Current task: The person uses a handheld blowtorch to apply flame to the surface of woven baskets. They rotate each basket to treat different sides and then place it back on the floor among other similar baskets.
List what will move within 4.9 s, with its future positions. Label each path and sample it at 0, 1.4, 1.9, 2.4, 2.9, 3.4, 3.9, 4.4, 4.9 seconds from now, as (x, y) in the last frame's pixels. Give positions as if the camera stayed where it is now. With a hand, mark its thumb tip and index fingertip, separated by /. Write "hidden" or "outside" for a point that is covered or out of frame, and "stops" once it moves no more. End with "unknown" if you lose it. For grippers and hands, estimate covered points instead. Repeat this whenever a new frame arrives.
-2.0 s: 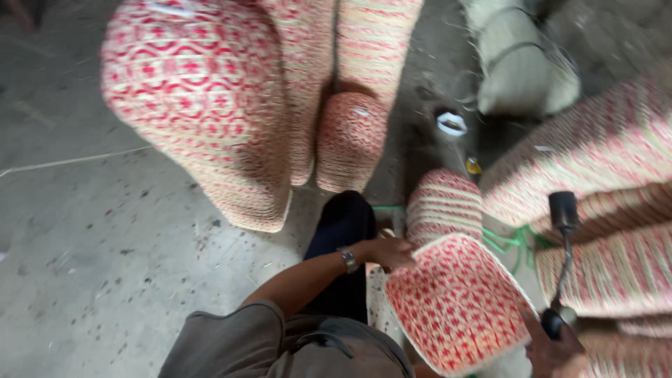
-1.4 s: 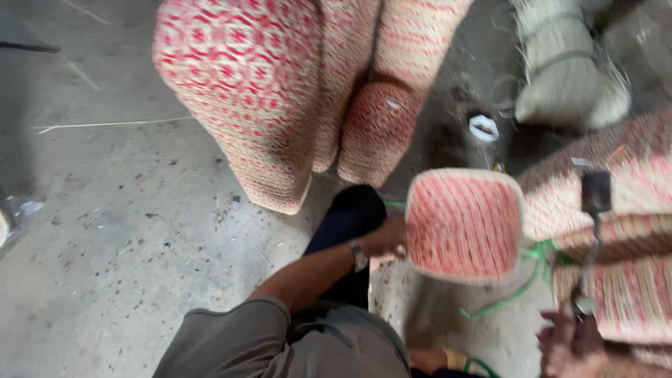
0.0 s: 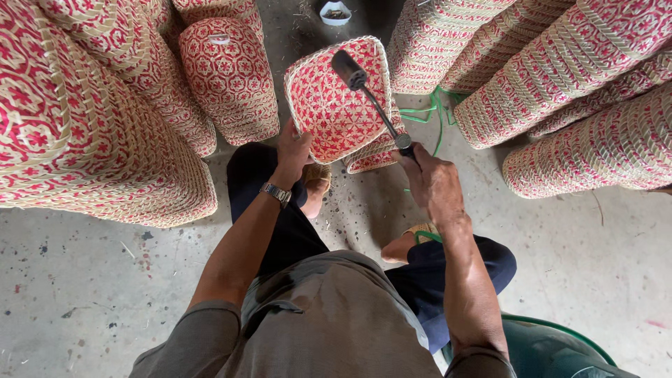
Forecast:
gas blowtorch: (378, 107) (435, 104) (425, 98) (392, 108) (383, 117) (386, 124) (408, 99) (410, 98) (411, 104)
red floral woven basket: (338, 101) (326, 66) (342, 70) (368, 68) (378, 72) (350, 58) (325, 49) (321, 53) (340, 60)
left hand: (310, 131)/(301, 114) (300, 118)/(298, 103) (331, 124)/(326, 113) (348, 123)/(344, 114) (351, 120)/(346, 108) (330, 109)/(320, 94) (316, 104)/(305, 85) (322, 111)/(321, 99) (341, 122)/(322, 104)
right hand: (395, 161)/(404, 150) (453, 156)/(458, 157) (435, 148)/(442, 147) (415, 149)/(423, 139) (412, 157)/(417, 148) (417, 161)/(423, 148) (427, 155)/(438, 140) (426, 160)/(438, 142) (422, 161)/(436, 147)

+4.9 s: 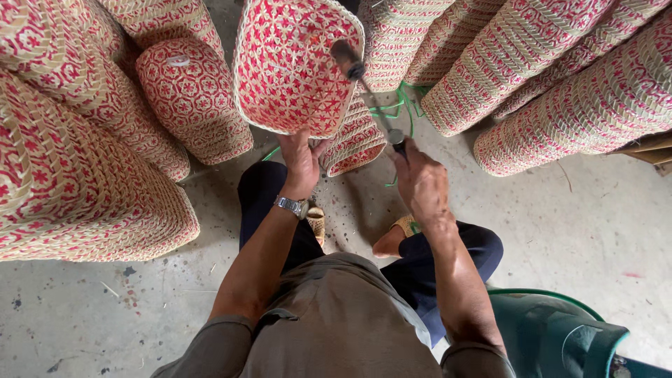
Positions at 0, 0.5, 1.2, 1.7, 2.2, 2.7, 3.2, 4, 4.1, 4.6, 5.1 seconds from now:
gas blowtorch: (373, 101) (414, 99) (383, 92) (349, 115) (464, 85) (448, 83) (416, 105) (419, 117) (422, 111) (417, 101) (411, 103)
red floral woven basket: (297, 66) (301, 62) (334, 75) (346, 82) (340, 115) (359, 148) (357, 149) (300, 80) (298, 81) (271, 88) (257, 76)
left hand: (308, 127)/(287, 113) (301, 120)/(281, 104) (317, 128)/(315, 119) (318, 129)/(317, 122) (295, 137)/(302, 133) (312, 135)/(306, 132) (373, 115)/(370, 111) (256, 67)/(252, 85) (251, 66)/(245, 84) (195, 70)/(214, 64) (193, 89)/(213, 70)
right hand: (391, 155)/(403, 138) (424, 153)/(431, 154) (396, 145)/(405, 137) (386, 159)/(392, 143) (426, 144)/(447, 153) (423, 142)/(436, 153) (406, 170)/(418, 171) (452, 165)/(450, 174) (453, 162)/(450, 170) (456, 150)/(459, 169) (459, 151)/(462, 172)

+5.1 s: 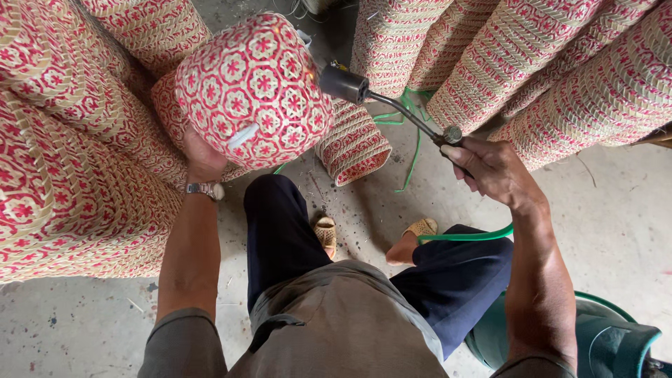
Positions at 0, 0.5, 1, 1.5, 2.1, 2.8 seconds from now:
gas blowtorch: (399, 106) (388, 117) (363, 148) (399, 114) (415, 105) (393, 114)
red floral woven basket: (255, 92) (249, 75) (254, 67) (266, 62) (275, 90) (286, 90)
left hand: (196, 109)/(214, 90) (205, 111)/(227, 95) (222, 116)/(243, 96) (206, 96)/(230, 79) (197, 69)/(214, 74) (229, 79)/(240, 89)
right hand: (449, 150)/(455, 171) (438, 159)/(441, 175) (413, 184)/(417, 189) (439, 163)/(443, 184) (457, 148)/(458, 171) (443, 151)/(443, 165)

